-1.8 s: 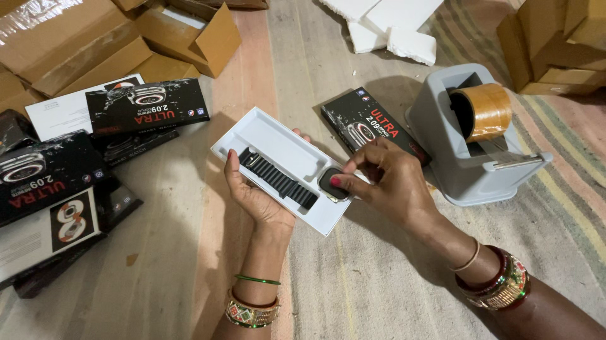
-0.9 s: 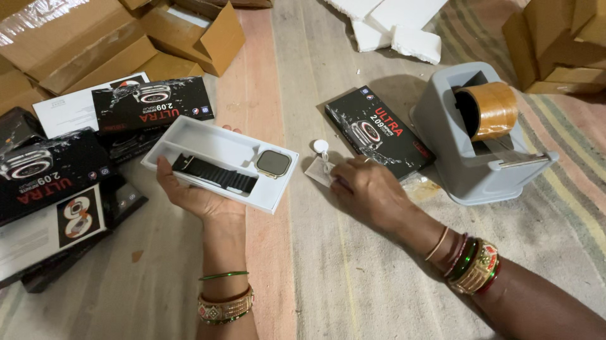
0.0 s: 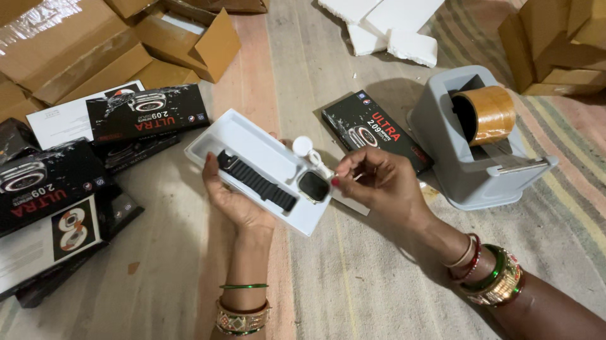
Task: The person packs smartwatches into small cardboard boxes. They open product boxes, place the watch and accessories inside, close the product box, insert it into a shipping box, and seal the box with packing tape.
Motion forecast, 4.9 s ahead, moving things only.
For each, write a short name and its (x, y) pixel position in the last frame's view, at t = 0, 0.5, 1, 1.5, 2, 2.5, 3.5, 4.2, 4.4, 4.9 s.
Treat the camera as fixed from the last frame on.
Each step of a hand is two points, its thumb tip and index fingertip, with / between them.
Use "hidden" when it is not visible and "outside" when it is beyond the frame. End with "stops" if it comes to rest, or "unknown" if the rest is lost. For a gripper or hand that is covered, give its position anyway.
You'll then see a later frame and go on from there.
white plastic watch tray: (260, 171) (316, 189) (256, 172) (309, 185) (307, 184) (287, 199) hidden hidden hidden hidden
square smartwatch body: (313, 186) (360, 223) (304, 185) (328, 192) (351, 199) hidden hidden hidden hidden hidden
white charging cable: (314, 158) (319, 156) (263, 152) (317, 157) (310, 162) hidden hidden hidden hidden hidden
white paper leaflet: (350, 201) (345, 191) (340, 182) (323, 180) (301, 179) hidden hidden hidden hidden hidden
black Ultra smartwatch box: (375, 134) (375, 134) (375, 134) (375, 134) (367, 136) (300, 179) (302, 179) (333, 122) (335, 116) (380, 44)
small brown cardboard shipping box: (187, 40) (187, 40) (187, 40) (187, 40) (187, 40) (187, 40) (187, 40) (187, 40) (185, 24) (260, 78)
left hand: (209, 159)/(246, 129) (268, 149)/(296, 145) (202, 153)/(234, 128) (266, 156)/(291, 142) (254, 161)/(288, 138) (236, 168)/(273, 142) (262, 150)/(271, 142) (220, 57)/(171, 34) (221, 42)/(199, 14) (228, 105)/(227, 107)
right hand: (339, 186)/(339, 175) (335, 179)/(332, 170) (351, 197)/(366, 193) (343, 179)/(341, 170) (362, 178)/(390, 122) (316, 225)/(316, 167) (334, 194)/(336, 179) (362, 146)/(358, 139) (363, 144)/(361, 133) (401, 105)/(404, 84)

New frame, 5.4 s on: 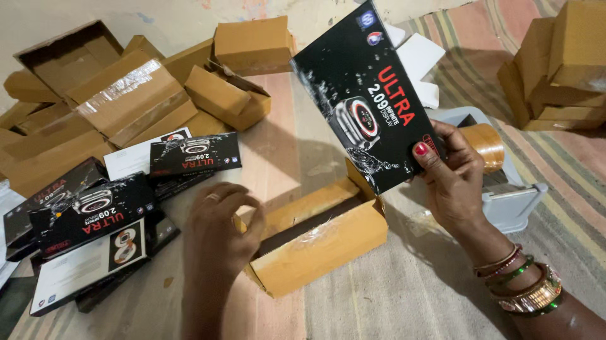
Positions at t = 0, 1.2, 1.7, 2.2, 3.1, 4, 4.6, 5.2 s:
black Ultra smartwatch box: (369, 99) (319, 219) (303, 225) (301, 235) (302, 235) (296, 241) (295, 235) (293, 234)
small brown cardboard shipping box: (312, 233) (306, 245) (309, 245) (310, 246) (312, 248) (304, 248) (308, 245) (305, 241)
left hand: (257, 213)/(254, 209) (253, 275)/(253, 223) (268, 260)/(243, 240) (253, 230)/(234, 243) (276, 255)/(255, 231) (258, 282)/(256, 240) (269, 248)/(247, 218) (254, 226)/(244, 210)
right hand: (419, 145)/(418, 123) (371, 194)/(350, 175) (351, 201)/(350, 183) (341, 215)/(332, 192) (346, 220)/(334, 199) (344, 243)/(329, 218) (356, 197)/(363, 172) (350, 220)/(343, 194)

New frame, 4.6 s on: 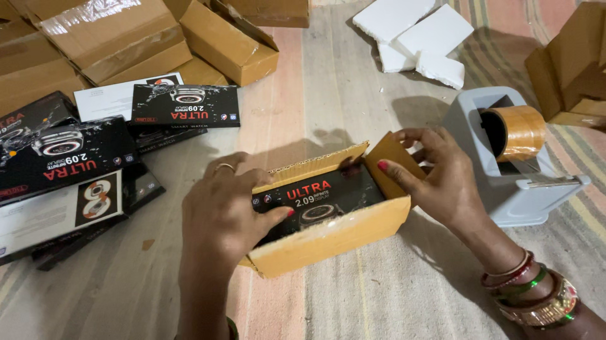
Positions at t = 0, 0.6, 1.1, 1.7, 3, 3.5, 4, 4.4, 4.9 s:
small brown cardboard shipping box: (324, 213) (321, 209) (318, 207) (317, 207) (353, 205) (356, 197) (360, 199) (360, 203) (361, 205)
left hand: (285, 211)/(266, 176) (271, 186)/(259, 168) (270, 205)/(257, 162) (236, 182)/(247, 169) (320, 220)/(307, 205) (360, 248)/(332, 193) (369, 245)/(330, 186) (372, 245)/(340, 202) (354, 205)/(335, 198)
right hand: (387, 167)/(396, 141) (380, 191)/(372, 162) (383, 211)/(383, 198) (392, 200)/(387, 191) (391, 195)/(390, 137) (403, 194)/(392, 154) (537, 164)/(543, 180) (592, 176)/(586, 176) (575, 212)/(577, 210)

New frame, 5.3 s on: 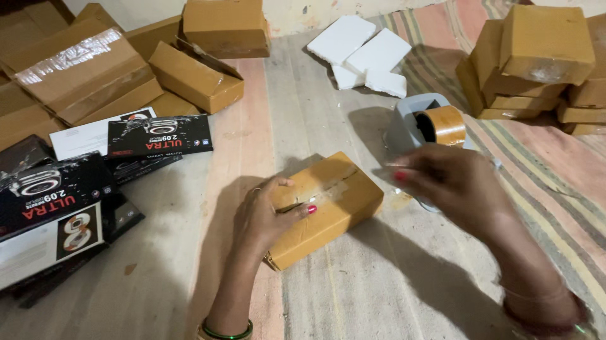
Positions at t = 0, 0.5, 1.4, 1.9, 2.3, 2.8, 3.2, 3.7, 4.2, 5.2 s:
small brown cardboard shipping box: (317, 206) (303, 211) (315, 212) (320, 210) (317, 209) (316, 212) (310, 211) (306, 187) (313, 207) (309, 193)
left hand: (311, 212)/(288, 186) (304, 217)/(288, 187) (305, 222)/(276, 179) (311, 244)/(262, 165) (310, 217)/(249, 162) (289, 188)/(247, 172) (272, 195)/(253, 217) (234, 182)/(246, 189) (275, 191)/(253, 179) (263, 190)/(244, 174)
right hand: (406, 178)/(402, 167) (311, 202)/(313, 191) (281, 192)/(279, 154) (272, 194)/(275, 156) (327, 166)/(334, 138) (328, 172)/(339, 145) (328, 166)/(355, 173) (354, 183)/(341, 154) (330, 165)/(334, 143) (341, 160)/(350, 157)

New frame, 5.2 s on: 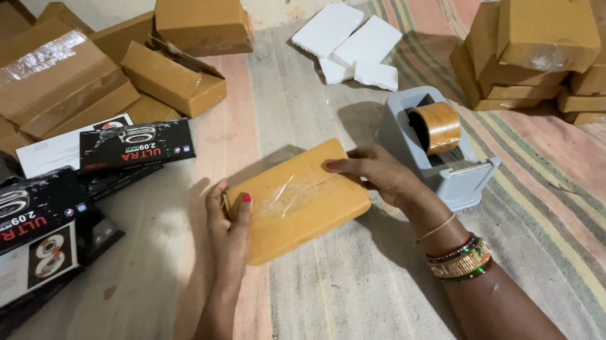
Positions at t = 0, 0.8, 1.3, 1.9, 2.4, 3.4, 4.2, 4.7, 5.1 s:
small brown cardboard shipping box: (295, 200) outside hidden hidden hidden hidden hidden hidden hidden
black smartwatch box with white back: (36, 263) (36, 263) (36, 263) outside outside (278, 178) (276, 202) (274, 198) (270, 200)
left hand: (248, 200)/(227, 183) (227, 198)/(214, 189) (144, 207)/(102, 216) (52, 249)/(25, 292) (67, 244)/(49, 280) (261, 216)/(239, 199) (252, 212)/(241, 196) (276, 210)/(262, 189) (269, 210)/(270, 200)
right hand: (327, 165)/(338, 160) (536, 66)/(576, 24) (206, 166)/(142, 187) (47, 254)/(42, 276) (164, 213)/(175, 178) (312, 220)/(302, 193) (304, 229)/(301, 181) (300, 223)/(298, 187) (291, 222)/(295, 191)

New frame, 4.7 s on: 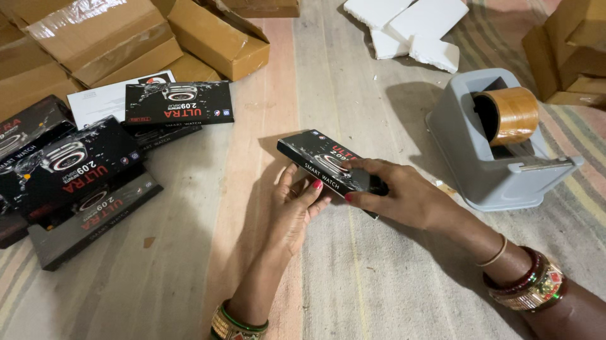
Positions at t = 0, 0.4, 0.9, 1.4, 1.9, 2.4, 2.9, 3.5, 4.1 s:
black smartwatch box with white back: (331, 170) (329, 171) (333, 169) (337, 168) (348, 156) (339, 168) (347, 165) (309, 146) (257, 172)
white plastic watch tray: hidden hidden hidden hidden (344, 180) (338, 204) (343, 202) (332, 216) (328, 161)
square smartwatch body: hidden hidden hidden hidden hidden hidden hidden (290, 191) (289, 150)
white charging cable: hidden hidden hidden hidden hidden hidden (348, 202) (329, 222) (337, 188)
white paper leaflet: hidden hidden hidden hidden hidden hidden hidden (331, 193) (340, 157)
left hand: (320, 183)/(305, 159) (313, 183)/(314, 173) (320, 184)/(322, 174) (322, 185)/(324, 175) (319, 188)/(318, 171) (338, 194)/(329, 179) (333, 203)/(314, 180) (276, 166)/(267, 168) (259, 162)/(257, 158)
right hand: (348, 201)/(347, 162) (340, 199)/(343, 165) (339, 197)/(347, 166) (341, 195)/(347, 165) (357, 173)/(354, 153) (356, 196)/(351, 162) (370, 184)/(371, 148) (360, 198)/(369, 189) (384, 181)/(379, 166)

